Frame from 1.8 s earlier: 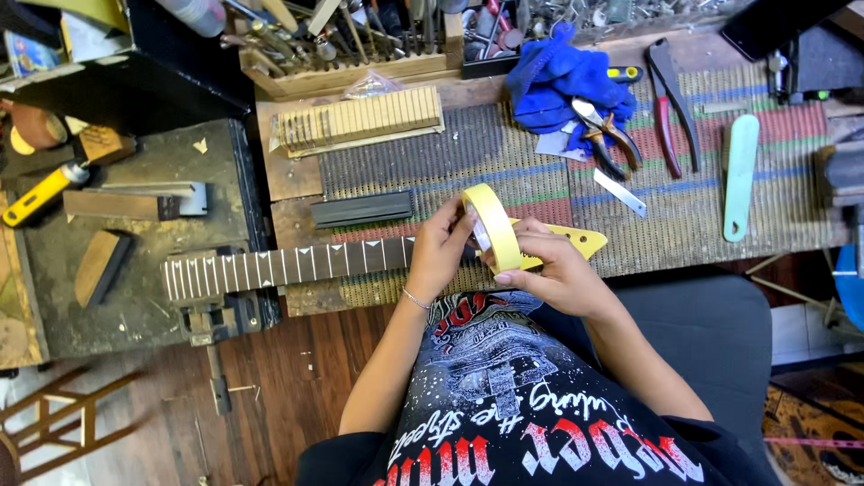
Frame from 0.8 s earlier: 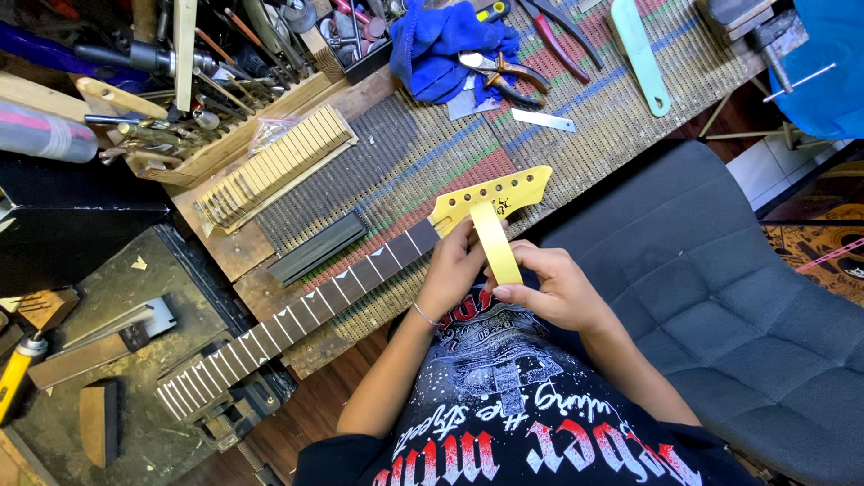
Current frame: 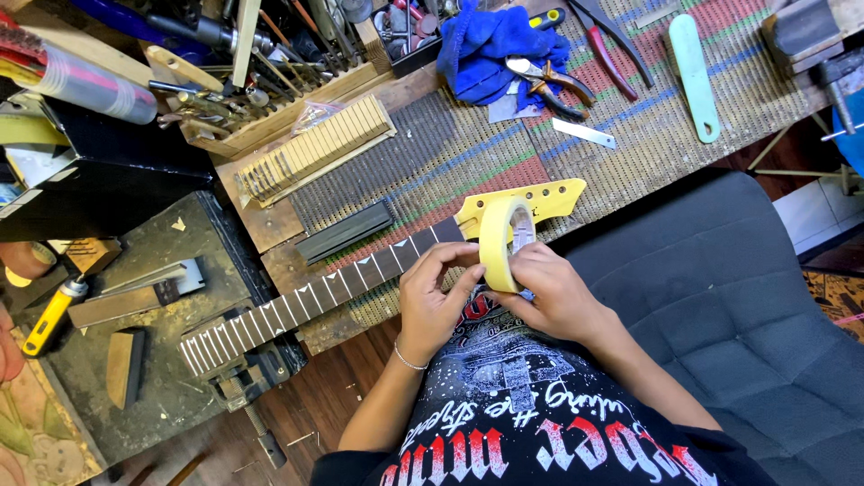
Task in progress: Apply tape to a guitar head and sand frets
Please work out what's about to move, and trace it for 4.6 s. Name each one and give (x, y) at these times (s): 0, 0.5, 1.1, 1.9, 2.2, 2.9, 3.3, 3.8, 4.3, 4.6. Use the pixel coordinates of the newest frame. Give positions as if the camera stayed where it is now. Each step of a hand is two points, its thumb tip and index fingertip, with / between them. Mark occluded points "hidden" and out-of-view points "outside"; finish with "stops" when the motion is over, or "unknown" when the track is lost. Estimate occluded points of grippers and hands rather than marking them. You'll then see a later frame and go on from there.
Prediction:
yellow masking tape roll: (506, 243) (511, 230) (511, 227) (516, 252) (511, 264) (519, 294) (516, 291) (522, 292) (574, 327) (606, 392)
left hand: (481, 267)/(477, 248) (474, 256)/(469, 255) (467, 247)/(466, 237) (483, 252)/(473, 240) (460, 251)/(459, 256) (463, 187)/(463, 189) (462, 193)/(464, 196) (463, 179)/(464, 184) (438, 252)/(438, 262) (443, 373)/(429, 379)
right hand: (490, 291)/(502, 285) (498, 274)/(498, 267) (498, 273)/(496, 262) (495, 295)/(511, 294) (495, 298)/(507, 304) (511, 293)/(512, 321) (508, 290)/(508, 316) (514, 299)/(514, 326) (573, 311)/(572, 324) (591, 374)/(556, 372)

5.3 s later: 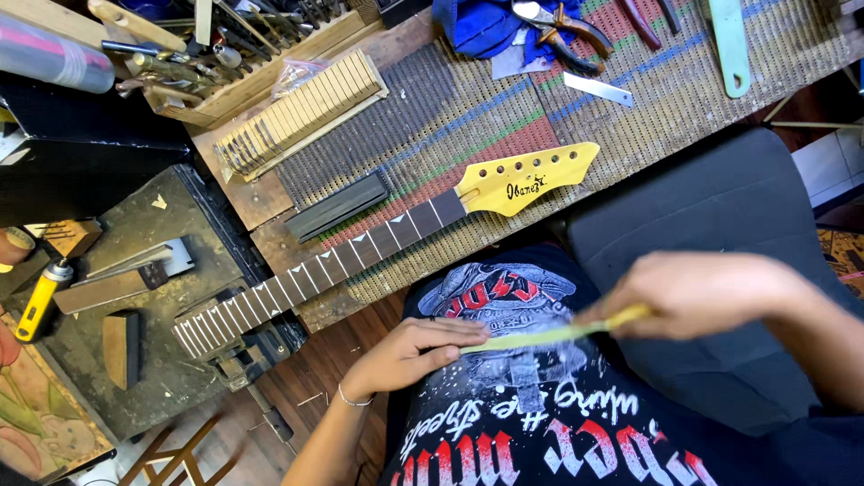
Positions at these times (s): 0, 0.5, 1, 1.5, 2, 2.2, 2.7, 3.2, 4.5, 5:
yellow masking tape roll: (628, 320) (732, 162) (675, 240) (550, 264) (542, 266) (540, 269) (535, 266) (530, 268) stops
left hand: (464, 356)/(490, 338) (460, 249)/(480, 232) (511, 199)/(520, 182) (475, 153)/(470, 130) (476, 158)/(474, 138) (474, 158)/(472, 141) (471, 159)/(469, 146) (473, 176)/(474, 158) (507, 279)/(530, 258) (520, 276)/(536, 253)
right hand: (616, 329)/(571, 322) (706, 186)/(649, 145) (665, 273)/(612, 218) (534, 278)/(524, 244) (521, 287)/(509, 255) (519, 290)/(507, 259) (516, 284)/(506, 254) (514, 282)/(503, 252) (529, 284)/(523, 246) (541, 277)/(526, 250)

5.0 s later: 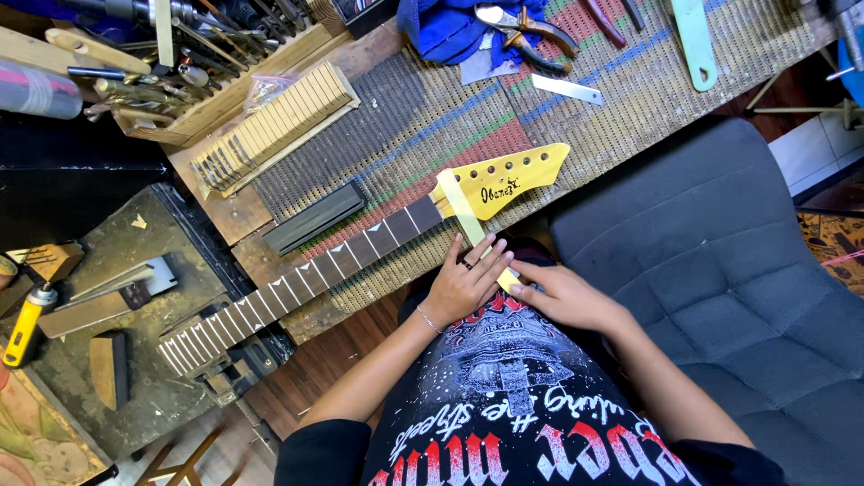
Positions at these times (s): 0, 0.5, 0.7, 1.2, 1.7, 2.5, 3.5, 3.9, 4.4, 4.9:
yellow masking tape roll: (505, 275) (512, 282) (509, 284) (502, 284) (501, 284) (467, 282) (497, 262) (518, 270) (571, 276) (605, 319)
silver snap-off cutter blade: (567, 89) (556, 87) (559, 78) (486, 235) (485, 236) (599, 108) stops
left hand: (499, 279)/(513, 255) (504, 277)/(515, 258) (502, 277)/(514, 259) (493, 285)/(514, 264) (494, 288)/(515, 268) (460, 290)/(476, 272) (492, 264)/(518, 251) (457, 242)/(456, 228) (436, 277)/(430, 296) (440, 330)/(416, 347)
right hand: (517, 280)/(502, 254) (570, 100)/(578, 87) (581, 94)/(587, 96) (499, 231)/(493, 224) (501, 240)/(495, 229) (469, 205)/(469, 148) (504, 287)/(503, 285) (529, 280)/(533, 295) (567, 298)/(533, 249) (568, 331)/(535, 327)

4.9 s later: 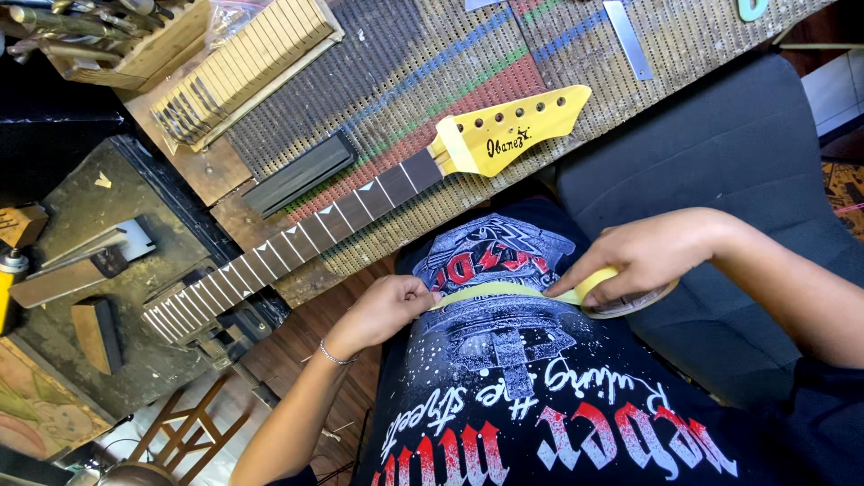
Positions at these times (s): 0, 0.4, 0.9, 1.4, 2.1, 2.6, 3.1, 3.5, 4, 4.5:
yellow masking tape roll: (625, 290) (626, 242) (641, 228) (553, 231) (530, 248) (531, 239) (527, 232) (523, 224) (518, 219) (515, 221)
left hand: (443, 298)/(417, 316) (428, 255)/(422, 275) (438, 209)/(431, 223) (452, 98)/(436, 104) (469, 108)/(448, 110) (465, 108)/(448, 113) (464, 107)/(446, 115) (452, 96)/(449, 96) (461, 124)/(468, 123) (489, 142)/(467, 97)
right hand: (585, 305)/(547, 298) (618, 262)/(570, 253) (630, 254)/(584, 239) (540, 234)/(534, 206) (521, 257)/(518, 219) (524, 252)/(520, 218) (520, 247)/(504, 220) (520, 242)/(503, 214) stops

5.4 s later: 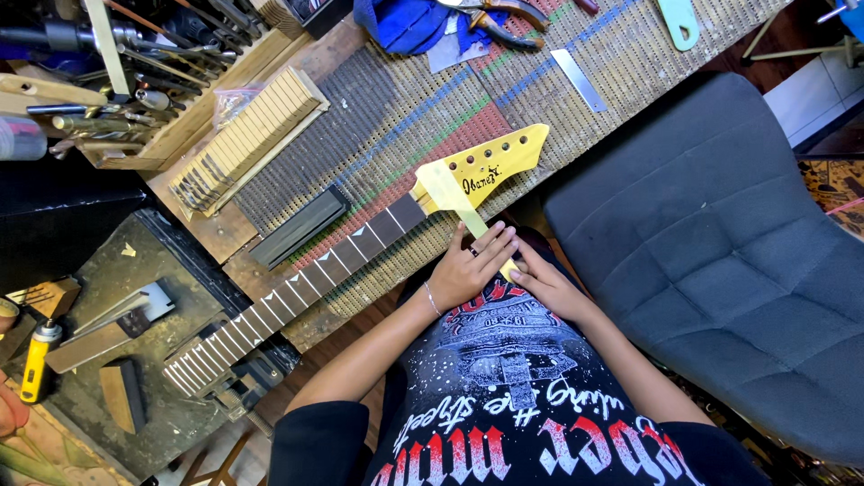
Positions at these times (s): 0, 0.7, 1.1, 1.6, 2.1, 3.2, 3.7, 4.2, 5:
yellow masking tape roll: (508, 266) (511, 269) (510, 268) (512, 268) (509, 270) (478, 280) (451, 285) (452, 279) (454, 274)
silver snap-off cutter blade: (579, 80) (575, 72) (575, 74) (482, 223) (475, 219) (589, 84) (591, 94) stops
left hand: (495, 259)/(517, 242) (497, 253)/(517, 237) (499, 256)/(517, 235) (500, 255)/(518, 235) (498, 257)/(517, 238) (472, 278)/(481, 253) (446, 279)/(430, 261) (447, 271)/(429, 254) (450, 264)/(433, 246)
right hand: (512, 273)/(504, 230) (588, 96)/(597, 79) (591, 101)/(606, 94) (519, 221)/(509, 222) (511, 223)/(500, 221) (590, 115)/(604, 99) (454, 214)/(444, 163) (462, 222)/(450, 160) (445, 222)/(419, 165)

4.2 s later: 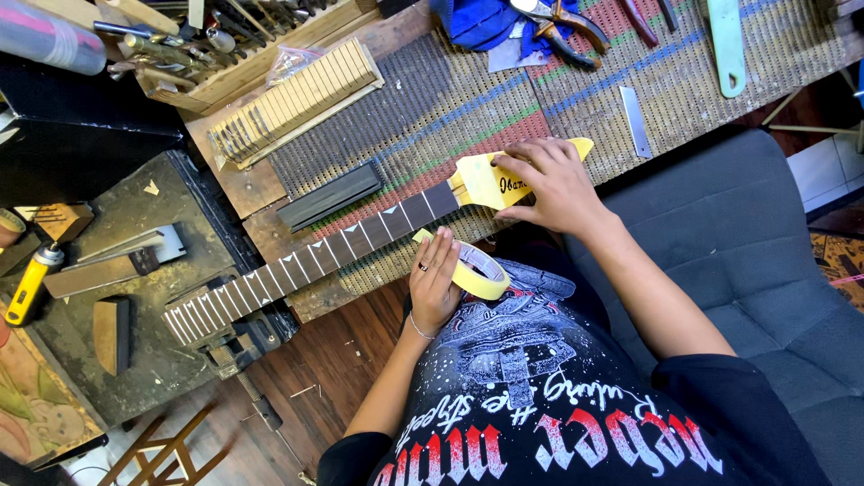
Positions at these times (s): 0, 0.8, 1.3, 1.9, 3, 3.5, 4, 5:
yellow masking tape roll: (477, 271) (481, 266) (480, 265) (485, 265) (514, 256) (519, 252) (518, 258) (514, 266)
left hand: (473, 263)/(460, 242) (478, 256)/(467, 234) (476, 255)/(465, 234) (480, 256)/(474, 232) (474, 235)/(471, 161) (481, 193)/(480, 170) (464, 154)/(462, 146) (464, 161)/(459, 147)
right hand: (496, 219)/(498, 156) (479, 215)/(466, 155) (468, 213)/(451, 167) (465, 211)/(452, 167) (515, 272)/(524, 289) (519, 273)/(521, 290) (512, 272)/(510, 290) (513, 273)/(511, 291)

